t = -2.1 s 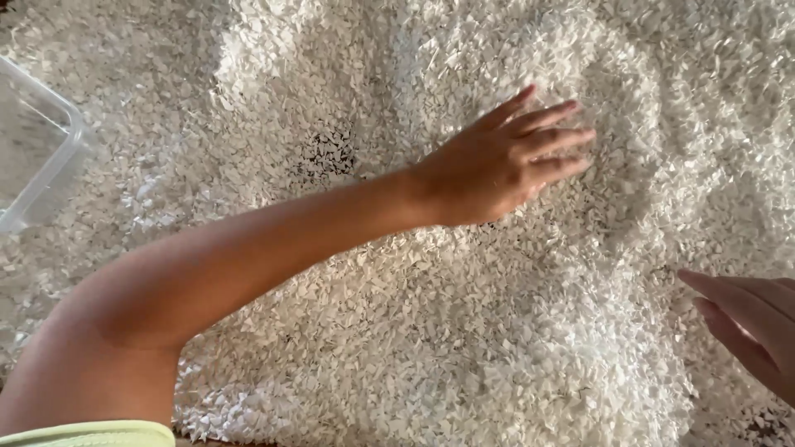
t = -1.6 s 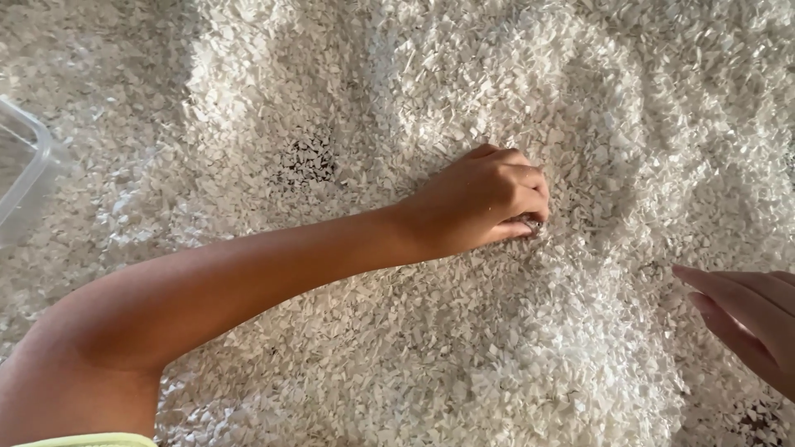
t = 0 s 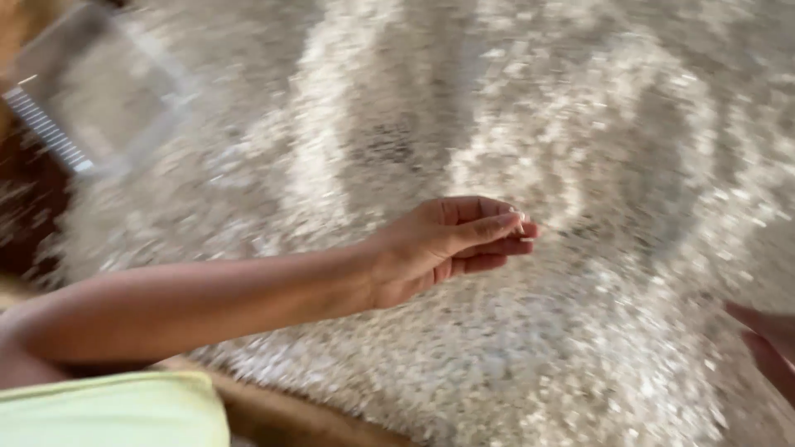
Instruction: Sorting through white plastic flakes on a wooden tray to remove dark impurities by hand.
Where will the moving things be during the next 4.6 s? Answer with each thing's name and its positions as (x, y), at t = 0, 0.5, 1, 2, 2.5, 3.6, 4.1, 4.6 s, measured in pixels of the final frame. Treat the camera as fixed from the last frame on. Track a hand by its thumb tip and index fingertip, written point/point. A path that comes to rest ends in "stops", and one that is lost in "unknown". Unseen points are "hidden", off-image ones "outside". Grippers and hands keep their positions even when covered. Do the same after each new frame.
pile of white plastic flakes: (509, 180) (509, 180) (509, 180) (509, 180) (509, 180) (509, 180) (509, 180) (499, 221)
pinch of white flakes: (519, 226) (432, 245) (419, 232) hidden hidden hidden hidden hidden
left hand: (513, 222)/(528, 225) (406, 243)/(438, 232) (408, 245)/(426, 240) (390, 208)/(417, 168) (389, 211)/(419, 173) (396, 241)/(421, 231) (408, 240)/(423, 230) (395, 228)/(415, 212)

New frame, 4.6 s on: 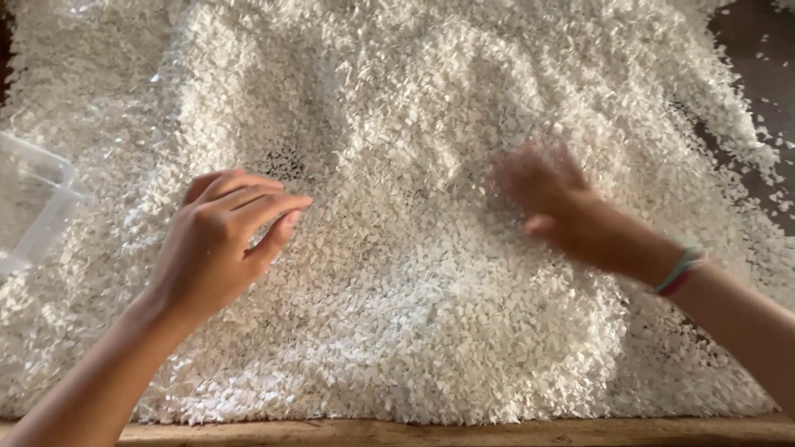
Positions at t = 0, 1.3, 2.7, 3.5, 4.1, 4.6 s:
pile of white plastic flakes: (391, 192) (387, 195) (395, 196) (381, 208) (362, 202) (383, 196)
left hand: (290, 220)/(303, 201) (287, 226)/(300, 209) (295, 235)/(310, 221) (294, 240)/(304, 226) (288, 243)/(299, 231) (290, 245)/(295, 241)
right hand: (536, 205)/(498, 161) (543, 129)/(511, 109) (582, 322)/(557, 254) (462, 308)/(399, 294) (422, 289)/(374, 268) (459, 171)/(433, 117)

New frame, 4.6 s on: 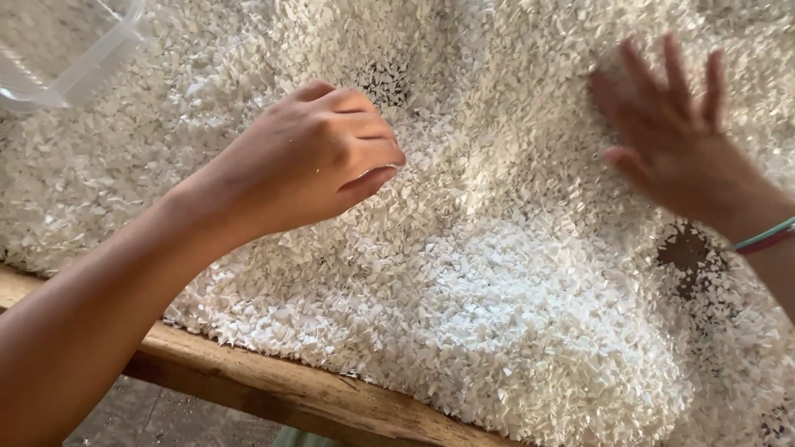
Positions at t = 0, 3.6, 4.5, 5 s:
pile of white plastic flakes: (484, 149) (547, 137) stops
left hand: (390, 174)/(395, 171) (513, 113)/(517, 113) (506, 123)/(508, 121) (491, 113)/(492, 120)

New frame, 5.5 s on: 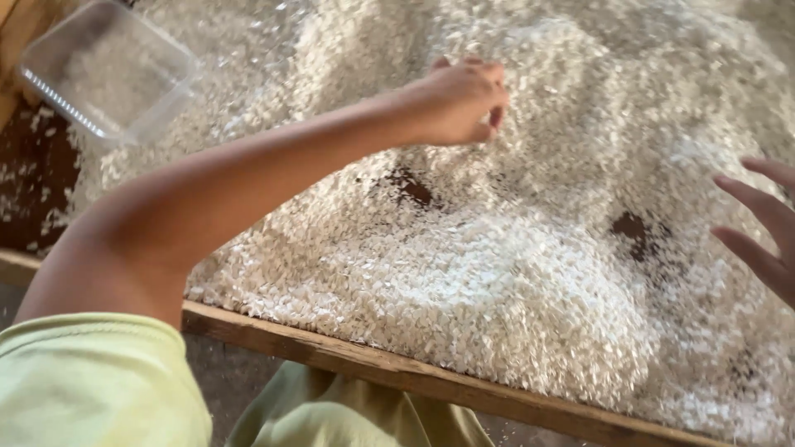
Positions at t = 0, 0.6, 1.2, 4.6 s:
pile of white plastic flakes: (497, 155) (497, 155) (497, 155) (469, 154)
left hand: (488, 140)/(491, 132) outside outside (456, 157)/(485, 136)
right hand: (722, 229)/(724, 176) (587, 341)/(627, 318) (659, 297)/(686, 318) unknown

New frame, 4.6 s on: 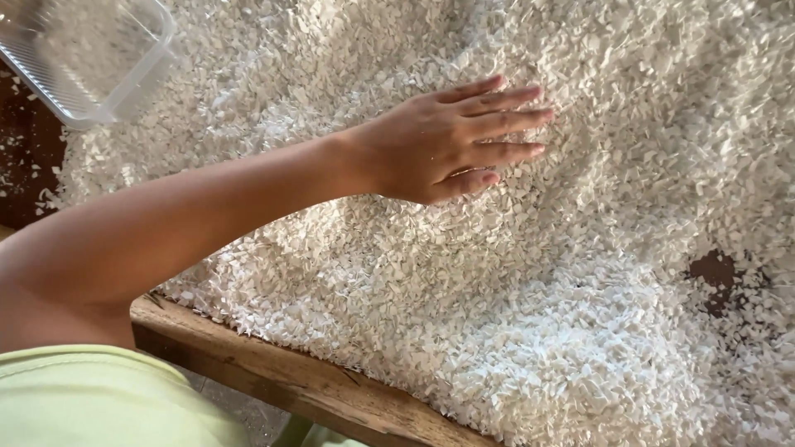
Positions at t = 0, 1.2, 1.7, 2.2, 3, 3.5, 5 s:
pile of white plastic flakes: (522, 174) (516, 157) stops
pinch of flakes with dark impurity: hidden (528, 143) (531, 143) (532, 158) (482, 241) (477, 236) hidden
left hand: (504, 181)/(548, 150) (524, 150)/(524, 145) (524, 138)/(524, 136) (521, 169)/(513, 170) (462, 240)/(485, 231) (462, 244)/(480, 235) (423, 146)/(355, 153)

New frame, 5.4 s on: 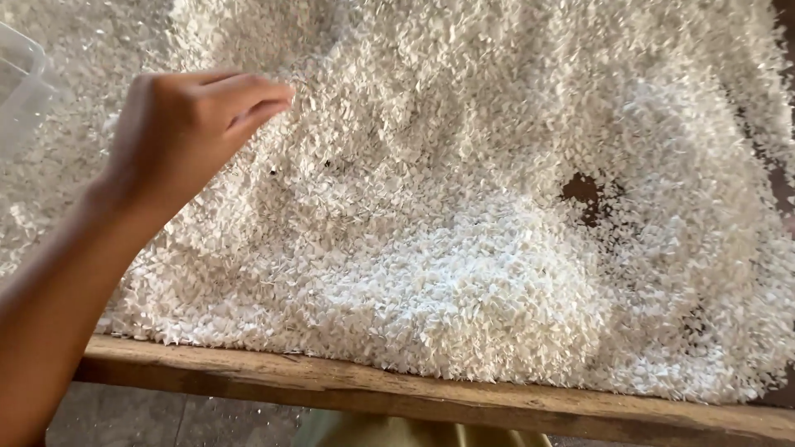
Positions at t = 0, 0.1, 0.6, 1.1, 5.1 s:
pile of white plastic flakes: (385, 118) (385, 118) (374, 126) (375, 128) (340, 133)
left hand: (280, 105)/(279, 95) (280, 122)/(244, 138) (259, 122)/(248, 137) (267, 145)/(261, 155) (263, 161)/(269, 166)
right hand: (681, 262)/(652, 229) (656, 259)/(628, 227) (516, 182)/(487, 123) (489, 189)/(476, 119) unknown

